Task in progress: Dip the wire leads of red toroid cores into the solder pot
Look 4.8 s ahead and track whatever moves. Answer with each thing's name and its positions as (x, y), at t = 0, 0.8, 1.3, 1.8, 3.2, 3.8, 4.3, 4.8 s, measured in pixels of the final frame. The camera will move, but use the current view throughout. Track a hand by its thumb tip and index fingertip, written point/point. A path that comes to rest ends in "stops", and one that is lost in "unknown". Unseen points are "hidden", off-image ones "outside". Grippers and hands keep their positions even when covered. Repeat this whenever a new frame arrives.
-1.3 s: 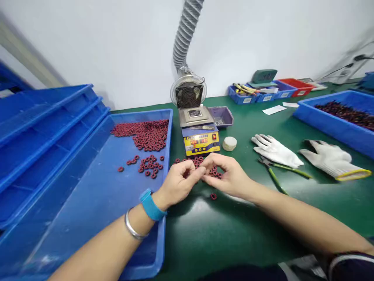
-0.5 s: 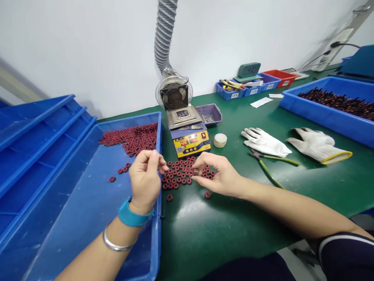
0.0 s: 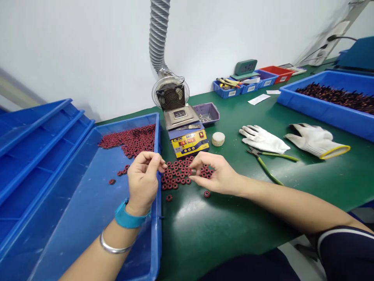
red toroid core: (193, 172) (192, 177) (193, 173) (196, 166) (179, 110) (173, 103) (181, 168) (154, 183)
left hand: (161, 155)/(162, 160) (185, 165)/(182, 173) (192, 172)/(185, 178) (186, 168)/(182, 173) (189, 173)/(185, 177) (187, 169)/(183, 170) (186, 167)/(181, 167) unknown
right hand: (191, 176)/(191, 171) (192, 181)/(191, 178) (193, 178)/(192, 174) (195, 170)/(196, 167) (178, 110)/(177, 102) (170, 105)/(175, 104) (181, 171)/(181, 171) (213, 206)/(214, 196)

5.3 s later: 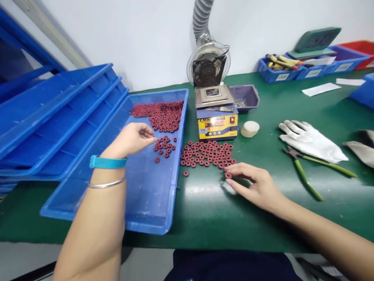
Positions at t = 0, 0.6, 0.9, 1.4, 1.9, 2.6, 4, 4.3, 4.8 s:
red toroid core: (228, 176) (206, 136) (208, 110) (197, 142) (204, 138) (213, 80) (206, 106) (210, 147) (140, 145)
left hand: (162, 141)/(155, 139) (212, 159)/(203, 149) (212, 152)/(201, 146) (202, 139)/(183, 151) (167, 110)/(167, 134) (212, 152)/(202, 156) (210, 147)/(202, 146) (213, 146)/(205, 145) (143, 149)/(143, 146)
right hand: (227, 181)/(225, 177) (210, 138)/(209, 137) (206, 119)/(206, 114) (191, 149)/(195, 145) (203, 139)/(204, 141) (211, 80)/(215, 83) (199, 101)/(206, 105) (205, 148)/(207, 144) (233, 167)/(228, 160)

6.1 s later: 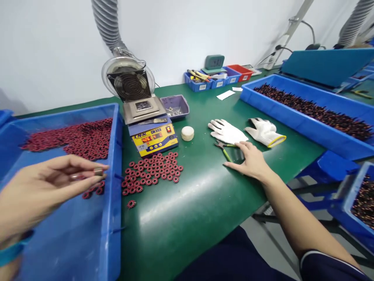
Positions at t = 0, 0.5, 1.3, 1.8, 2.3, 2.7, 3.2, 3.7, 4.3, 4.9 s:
red toroid core: (121, 192) (162, 183) (167, 188) (169, 194) (168, 196) (168, 196) (168, 196) (169, 198) (79, 173) (63, 200)
green-handled cutting pliers: (228, 150) (226, 159) (235, 164) (195, 177) (195, 186) (196, 187) (197, 186) (197, 185) (220, 161) (220, 161)
right hand: (225, 162)/(233, 145) (227, 172)/(228, 156) (241, 169)/(239, 164) (198, 184)/(186, 180) (199, 191)/(194, 195) (200, 194)/(195, 196) (199, 193)/(197, 197) (198, 193)/(197, 197) (220, 169)/(221, 154) (189, 172)/(188, 164)

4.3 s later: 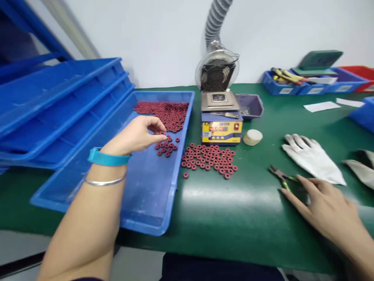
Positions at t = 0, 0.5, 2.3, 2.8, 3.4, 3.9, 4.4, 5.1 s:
red toroid core: (165, 133) (148, 147) stops
red toroid core: hidden hidden hidden (220, 82) (225, 158) (182, 138) (143, 154) (146, 154)
left hand: (167, 139)/(165, 136) (152, 148)/(149, 144) (215, 177)/(212, 171) (214, 177)/(212, 171) (228, 165)/(218, 157) (184, 143)/(180, 140) (146, 156)/(141, 154) (229, 177)/(209, 170)
right hand: (283, 189)/(291, 174) (247, 174)/(246, 165) unknown

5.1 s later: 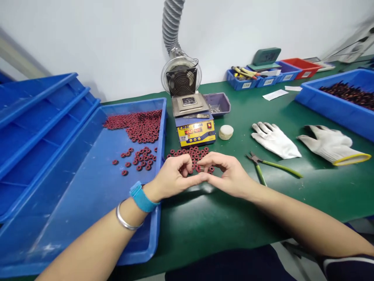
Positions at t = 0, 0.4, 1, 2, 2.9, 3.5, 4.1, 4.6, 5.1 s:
red toroid core: (203, 169) (206, 167) (189, 86) (180, 82) (200, 176) (201, 168) (203, 165) (201, 169) (207, 159)
left hand: (208, 177)/(189, 175) (181, 146)/(177, 166) (194, 155)/(183, 165) (195, 162)/(189, 165) (198, 161)/(193, 162) (202, 171)/(197, 167) (198, 167)/(193, 161) (203, 168)/(197, 172) (197, 161)/(192, 157)
right hand: (200, 175)/(197, 169) (205, 170)/(206, 164) (189, 86)/(191, 84) (177, 84)/(181, 81) (198, 183)/(200, 175) (198, 180)/(202, 168) (201, 171)/(204, 163) (198, 182)/(202, 170) (206, 163)/(208, 159)

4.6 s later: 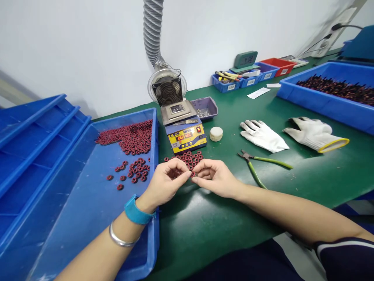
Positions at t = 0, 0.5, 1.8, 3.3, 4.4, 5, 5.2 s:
red toroid core: (193, 174) (197, 163) (179, 101) (178, 165) (122, 177) hidden hidden
red toroid core: hidden hidden hidden hidden (204, 177) (209, 170) (207, 182)
left hand: (193, 172)/(189, 177) (188, 167)/(183, 163) (191, 174)/(188, 174) (178, 162)/(174, 164) (133, 173)/(121, 173) (165, 162)/(156, 151) (210, 196)/(208, 161)
right hand: (191, 187)/(195, 174) (195, 168)/(199, 163) (177, 103)/(179, 99) (186, 168)/(182, 165) (215, 180)/(213, 172) (210, 174)/(210, 172) (209, 187)/(210, 184)

